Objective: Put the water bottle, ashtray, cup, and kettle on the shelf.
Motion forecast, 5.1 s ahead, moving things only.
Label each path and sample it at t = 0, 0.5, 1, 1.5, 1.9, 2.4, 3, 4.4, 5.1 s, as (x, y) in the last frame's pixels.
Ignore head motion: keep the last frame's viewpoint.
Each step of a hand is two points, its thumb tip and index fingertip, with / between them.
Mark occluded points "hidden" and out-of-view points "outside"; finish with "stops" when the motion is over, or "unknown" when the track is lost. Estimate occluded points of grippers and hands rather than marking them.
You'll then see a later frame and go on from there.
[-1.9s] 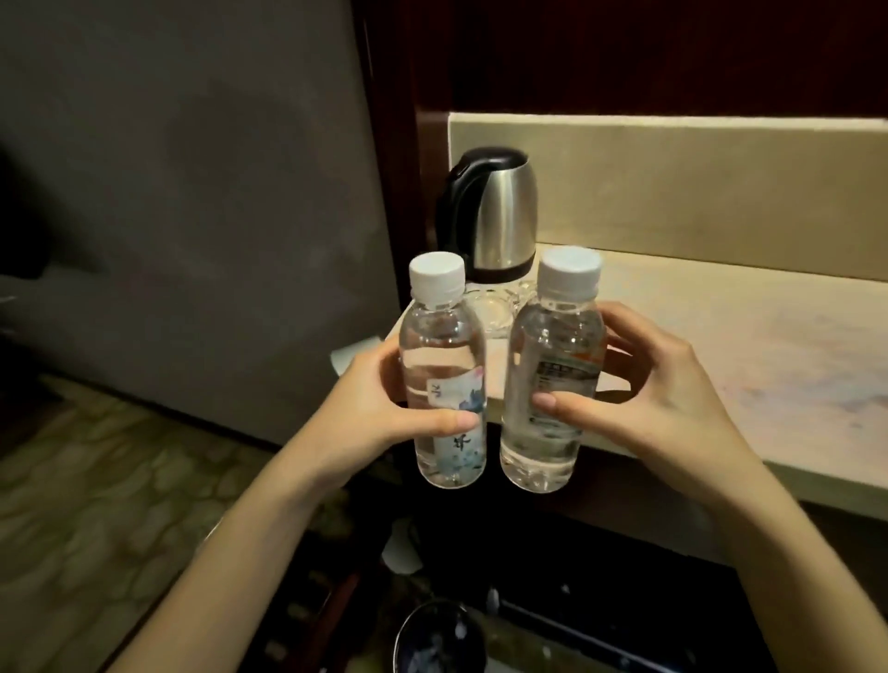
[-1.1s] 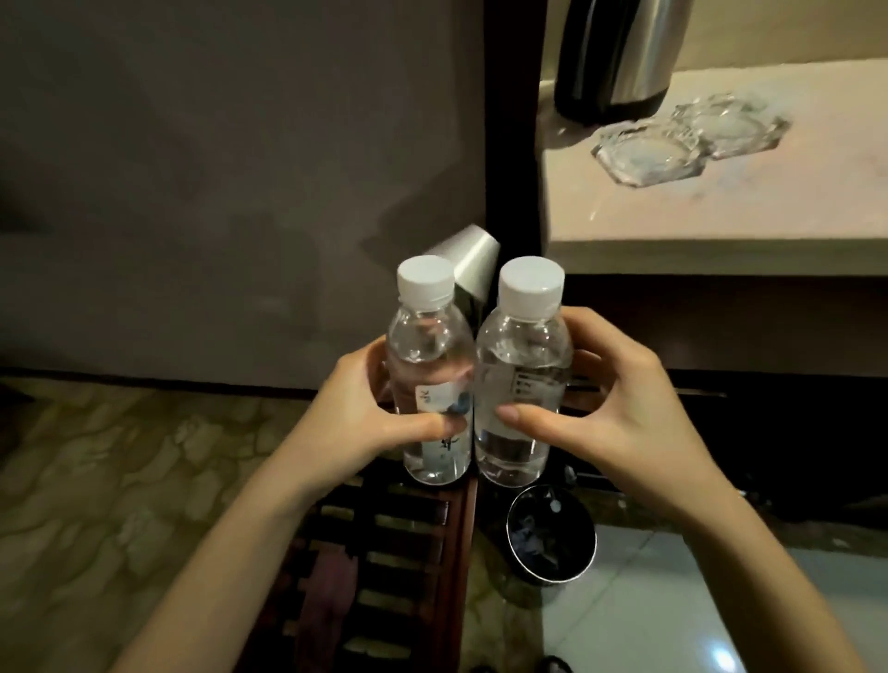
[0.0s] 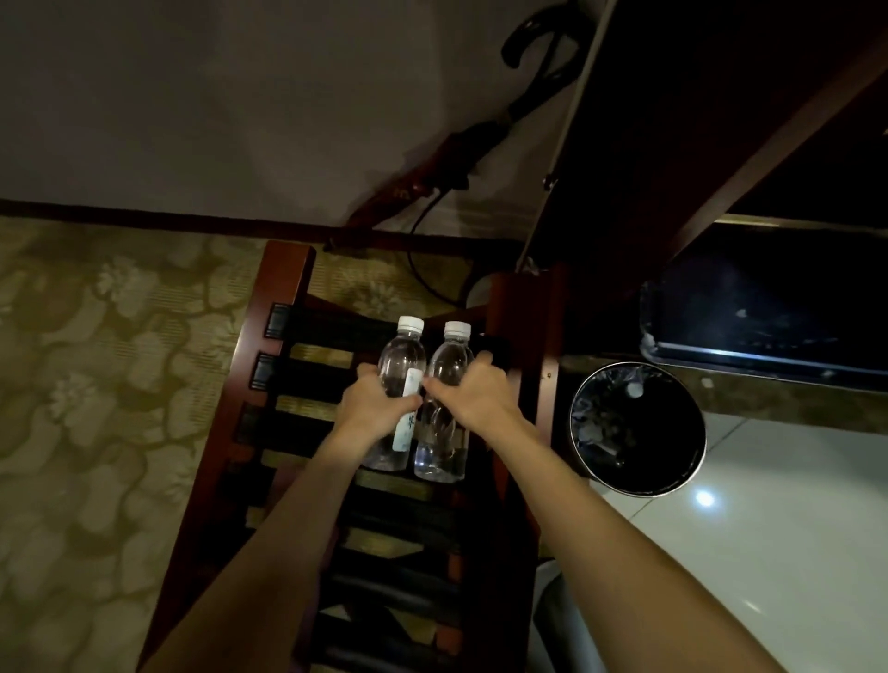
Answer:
clear water bottle with white cap: (397, 395) (389, 390) (335, 436) stops
clear water bottle with white cap: (445, 404) (433, 399) (402, 413) stops
right hand: (420, 377)/(473, 361) (443, 395)/(472, 355) unknown

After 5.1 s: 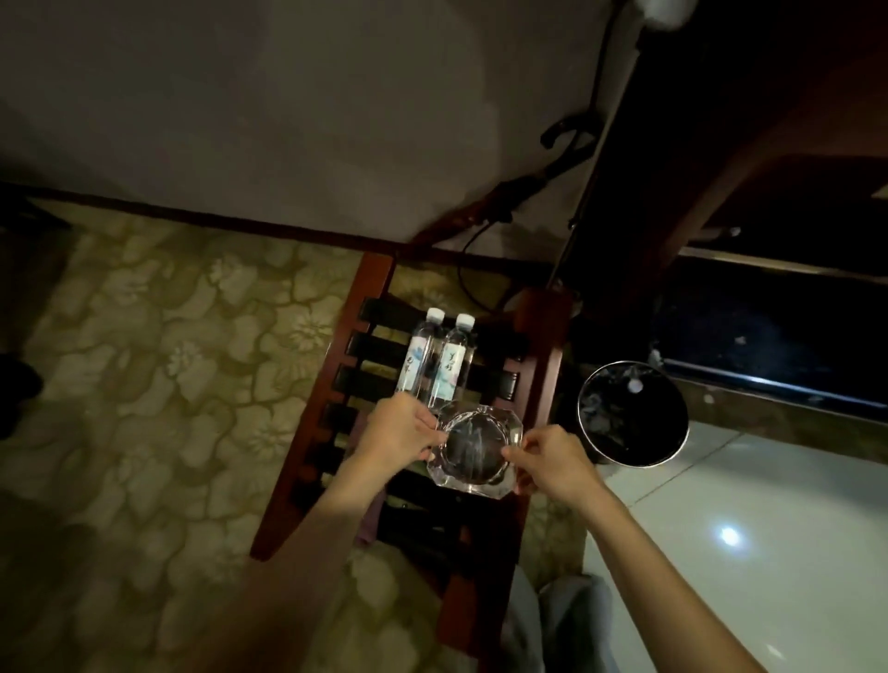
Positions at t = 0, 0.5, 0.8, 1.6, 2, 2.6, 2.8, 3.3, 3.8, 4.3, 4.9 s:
square glass ashtray: (475, 448) (456, 461) stops
left hand: (446, 435)/(438, 430) (434, 452)/(425, 456) (436, 448)/(432, 450) (438, 328)/(446, 281) outside unknown
right hand: (501, 443)/(518, 469) (474, 475)/(482, 471) (477, 459)/(482, 471) (516, 336)/(523, 298) unknown

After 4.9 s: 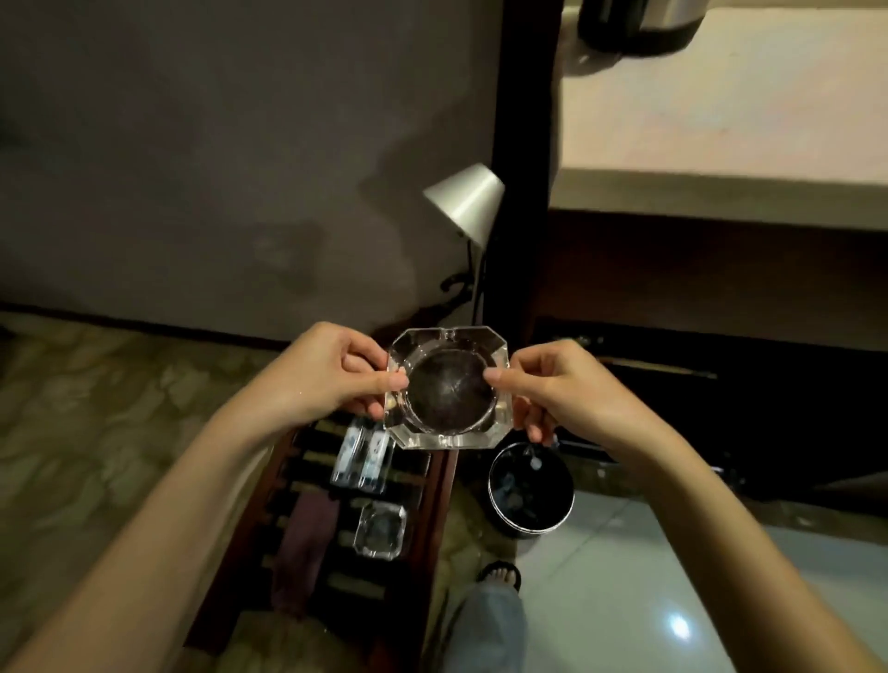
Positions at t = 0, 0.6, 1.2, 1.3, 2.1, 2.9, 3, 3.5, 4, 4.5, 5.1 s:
square glass ashtray: (448, 387) (369, 524) (378, 530) (377, 531) (352, 523) stops
left hand: (409, 382)/(396, 380) (350, 518)/(344, 514) (360, 522)/(357, 520) (359, 522)/(355, 522) (343, 516)/(343, 499) (525, 333)/(540, 290) (613, 303)/(624, 257) outside outside outside outside
right hand: (484, 369)/(519, 397) (389, 522)/(398, 539) (394, 528)/(395, 540) (394, 527)/(396, 542) (391, 518)/(404, 502) (583, 361)/(581, 300) (700, 328)/(689, 263) outside outside outside outside

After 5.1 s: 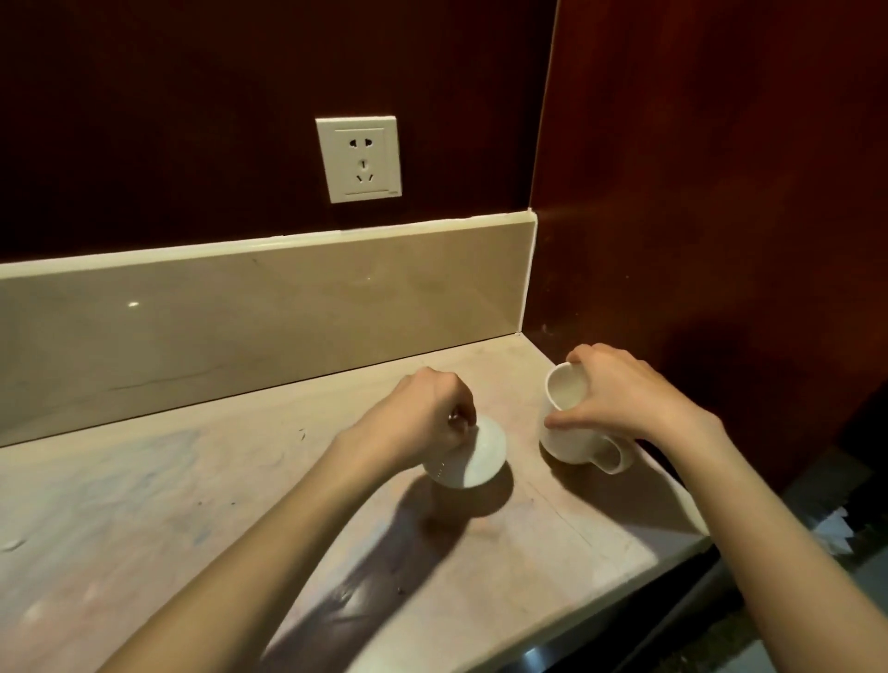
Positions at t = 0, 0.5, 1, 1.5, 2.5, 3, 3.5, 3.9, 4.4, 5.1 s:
white ceramic cup lid: (465, 450) (170, 594) outside hidden hidden hidden outside outside outside outside
white ceramic mug: (577, 415) (325, 533) outside hidden hidden outside outside outside outside hidden
left hand: (463, 418)/(475, 417) (185, 547)/(200, 537) outside unknown
right hand: (537, 422)/(565, 367) (249, 588)/(296, 449) outside unknown

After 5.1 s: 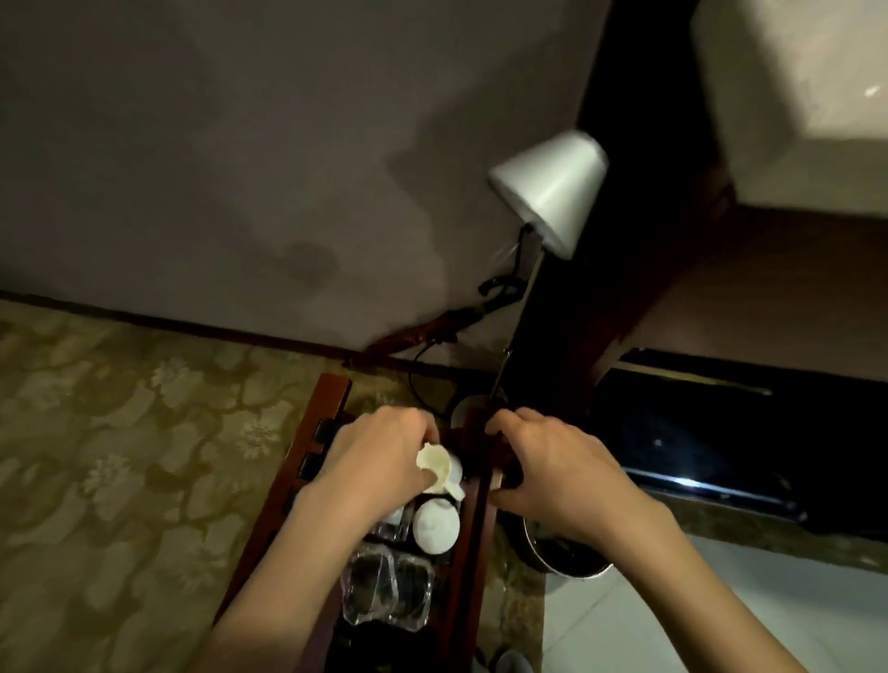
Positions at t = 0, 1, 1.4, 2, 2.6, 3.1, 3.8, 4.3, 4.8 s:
steel electric kettle with black handle: outside outside outside outside outside outside outside outside (534, 307)
left hand: (441, 464)/(447, 431) outside outside outside outside outside unknown

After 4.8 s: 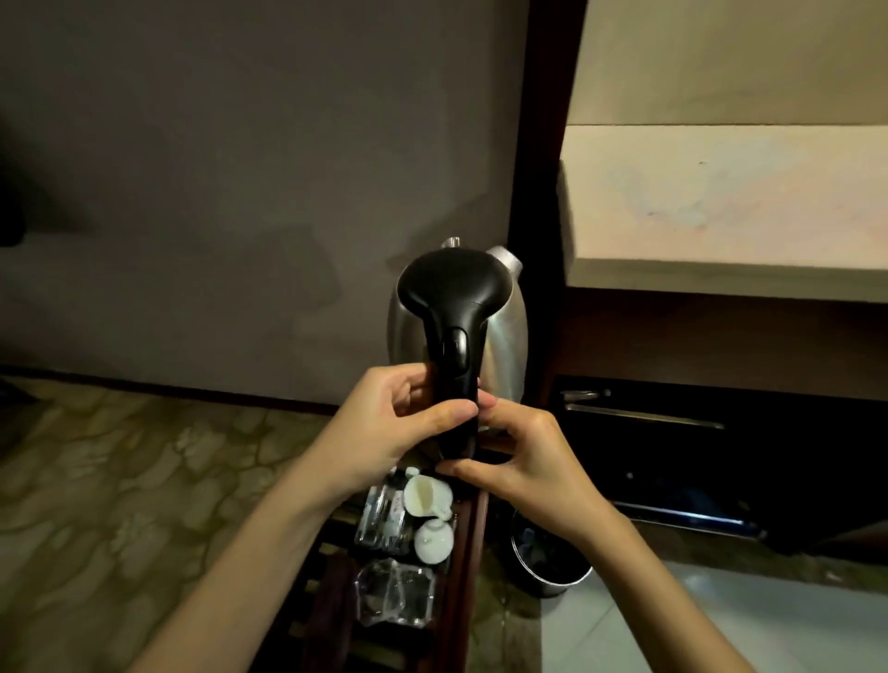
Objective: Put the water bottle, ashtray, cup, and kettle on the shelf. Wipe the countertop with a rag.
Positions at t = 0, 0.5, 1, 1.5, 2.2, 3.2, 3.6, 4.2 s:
steel electric kettle with black handle: (457, 333) (329, 400) (316, 466) (327, 478) (335, 480) stops
purple rag: (330, 611) (330, 611) (330, 611) (330, 611) (330, 611) (330, 611) (332, 608) (278, 543)
left hand: (473, 405)/(488, 393) (307, 473)/(319, 449) (309, 515)/(319, 501) (326, 532)/(330, 515) (336, 541)/(331, 518) (321, 603)/(311, 589) (329, 607)/(327, 607) (279, 519)/(273, 520)
right hand: (439, 461)/(435, 407) (293, 504)/(298, 467) (301, 537)/(302, 516) (319, 540)/(320, 527) (335, 540)/(343, 521) (331, 608)/(334, 579) (342, 610)/(345, 584) (317, 555)/(315, 505)

